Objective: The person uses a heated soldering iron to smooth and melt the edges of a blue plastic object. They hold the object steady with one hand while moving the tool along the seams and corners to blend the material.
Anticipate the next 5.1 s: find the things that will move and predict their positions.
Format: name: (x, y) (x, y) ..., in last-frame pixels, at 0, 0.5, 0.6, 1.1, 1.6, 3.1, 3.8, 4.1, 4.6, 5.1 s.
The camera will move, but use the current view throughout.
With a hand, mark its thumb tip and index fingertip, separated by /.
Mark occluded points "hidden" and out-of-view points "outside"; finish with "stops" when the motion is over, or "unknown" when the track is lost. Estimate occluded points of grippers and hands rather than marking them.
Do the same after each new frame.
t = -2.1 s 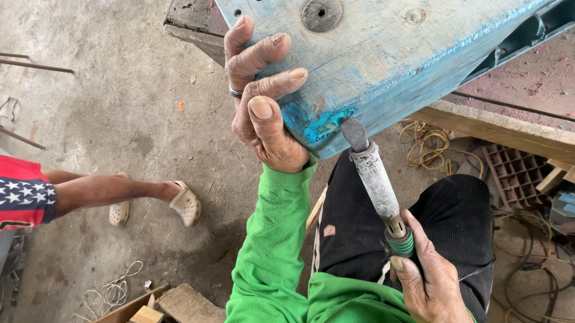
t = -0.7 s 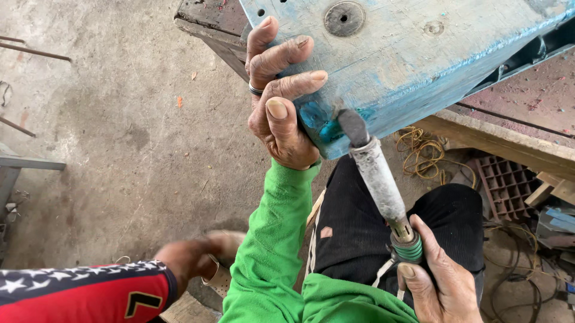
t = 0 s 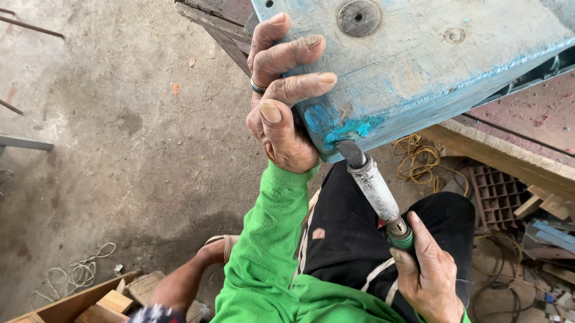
right hand: (394, 246)/(415, 215) (383, 232)/(403, 200) (382, 233)/(401, 200) (382, 235)/(397, 200) (383, 235)/(401, 203) (393, 234)/(405, 203) (387, 233)/(405, 202) (388, 233)/(407, 204) (390, 234)/(408, 205) (394, 234)/(414, 202)

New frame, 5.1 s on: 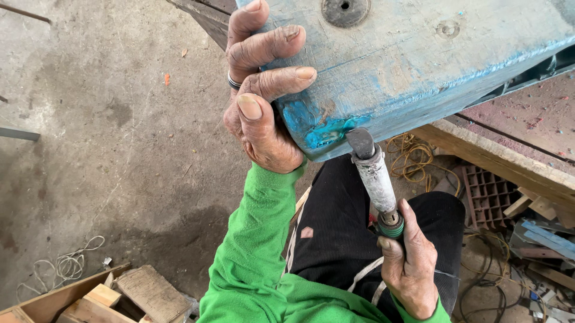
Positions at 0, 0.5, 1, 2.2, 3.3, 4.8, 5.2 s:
left hand: (249, 113)/(316, 85) (250, 112)/(315, 83) (251, 106)/(313, 79) (263, 111)/(331, 80) (256, 103)/(315, 75) (262, 102)/(322, 70) (264, 103)/(322, 73)
right hand: (383, 233)/(405, 201) (394, 241)/(408, 204) (405, 244)/(422, 208) (489, 297)/(522, 251) (404, 262)/(421, 230) (428, 282)/(453, 240) (430, 281)/(455, 241)

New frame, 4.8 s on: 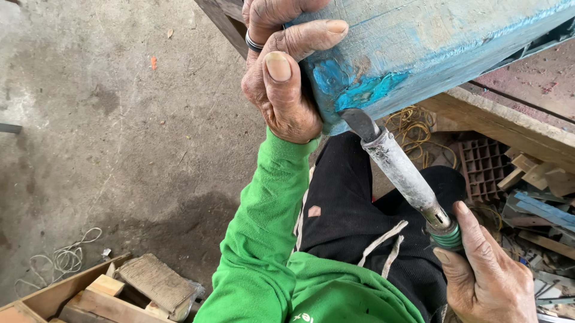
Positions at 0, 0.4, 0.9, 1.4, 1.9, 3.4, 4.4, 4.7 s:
left hand: (282, 66)/(338, 33) (284, 67)/(339, 36) (281, 67)/(338, 35) (261, 73)/(325, 39) (260, 77)/(322, 44) (255, 80)/(317, 45) (253, 83)/(316, 49) (250, 90)/(312, 54)
right hand: (437, 250)/(459, 208) (438, 249)/(461, 208) (440, 241)/(470, 206) (405, 231)/(425, 197) (405, 218)/(428, 185) (393, 225)/(411, 192) (399, 206)/(419, 176) (407, 205)/(427, 174)

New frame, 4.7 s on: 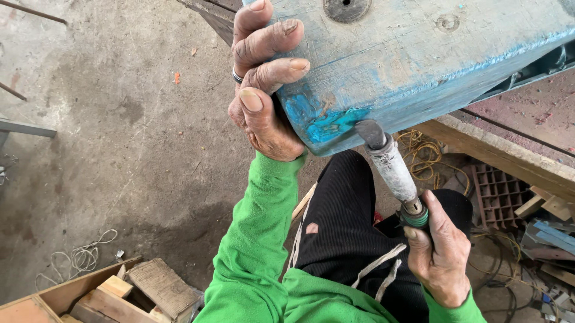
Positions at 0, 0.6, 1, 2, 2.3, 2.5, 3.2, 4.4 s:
left hand: (252, 110)/(311, 78) (251, 113)/(311, 79) (255, 113)/(315, 80) (255, 111)/(314, 76) (251, 109)/(313, 78) (253, 109)/(314, 74) (245, 112)/(308, 75) (235, 117)/(278, 59)
right hand: (409, 221)/(429, 191) (393, 237)/(412, 207) (387, 235)/(408, 209) (386, 239)/(411, 209) (394, 260)/(420, 223) (402, 275)/(420, 232) (403, 293)/(428, 246) (534, 311)/(539, 236)

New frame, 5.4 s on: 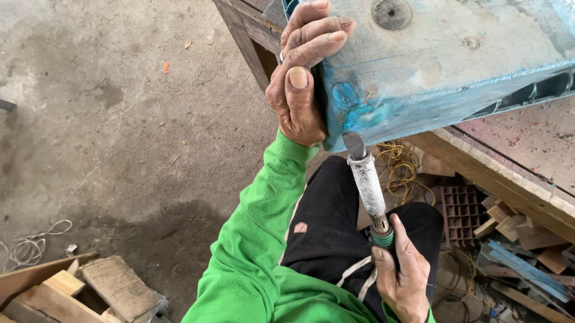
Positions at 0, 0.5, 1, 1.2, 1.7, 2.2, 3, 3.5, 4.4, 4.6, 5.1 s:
right hand: (377, 244)/(395, 216) (374, 235)/(393, 206) (374, 236)/(391, 209) (381, 232)/(400, 206) (388, 230)/(407, 203) (383, 230)/(401, 204) (387, 227)/(403, 198) (373, 240)/(391, 211) (373, 248)/(390, 221) (373, 241)/(393, 214) (374, 238)/(397, 213)

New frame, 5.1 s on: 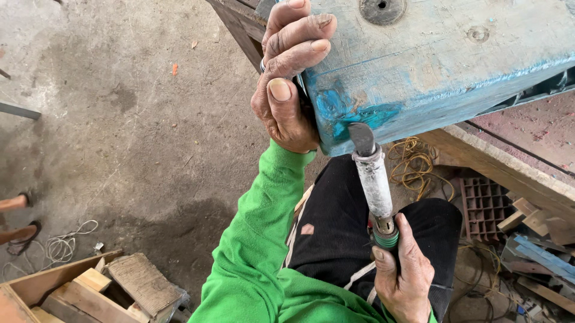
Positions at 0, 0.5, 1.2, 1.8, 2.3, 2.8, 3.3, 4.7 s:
left hand: (280, 88)/(324, 49) (278, 92)/(324, 51) (278, 100)/(329, 66) (293, 86)/(339, 53) (297, 90)/(339, 53) (288, 95)/(334, 55) (292, 95)/(336, 59) (302, 69)/(342, 51)
right hand: (378, 245)/(402, 218) (390, 265)/(406, 228) (430, 292)/(449, 248) (398, 245)/(416, 216) (402, 228)/(423, 200) (410, 225)/(430, 199) (395, 246)/(410, 217) (444, 266)/(462, 233)

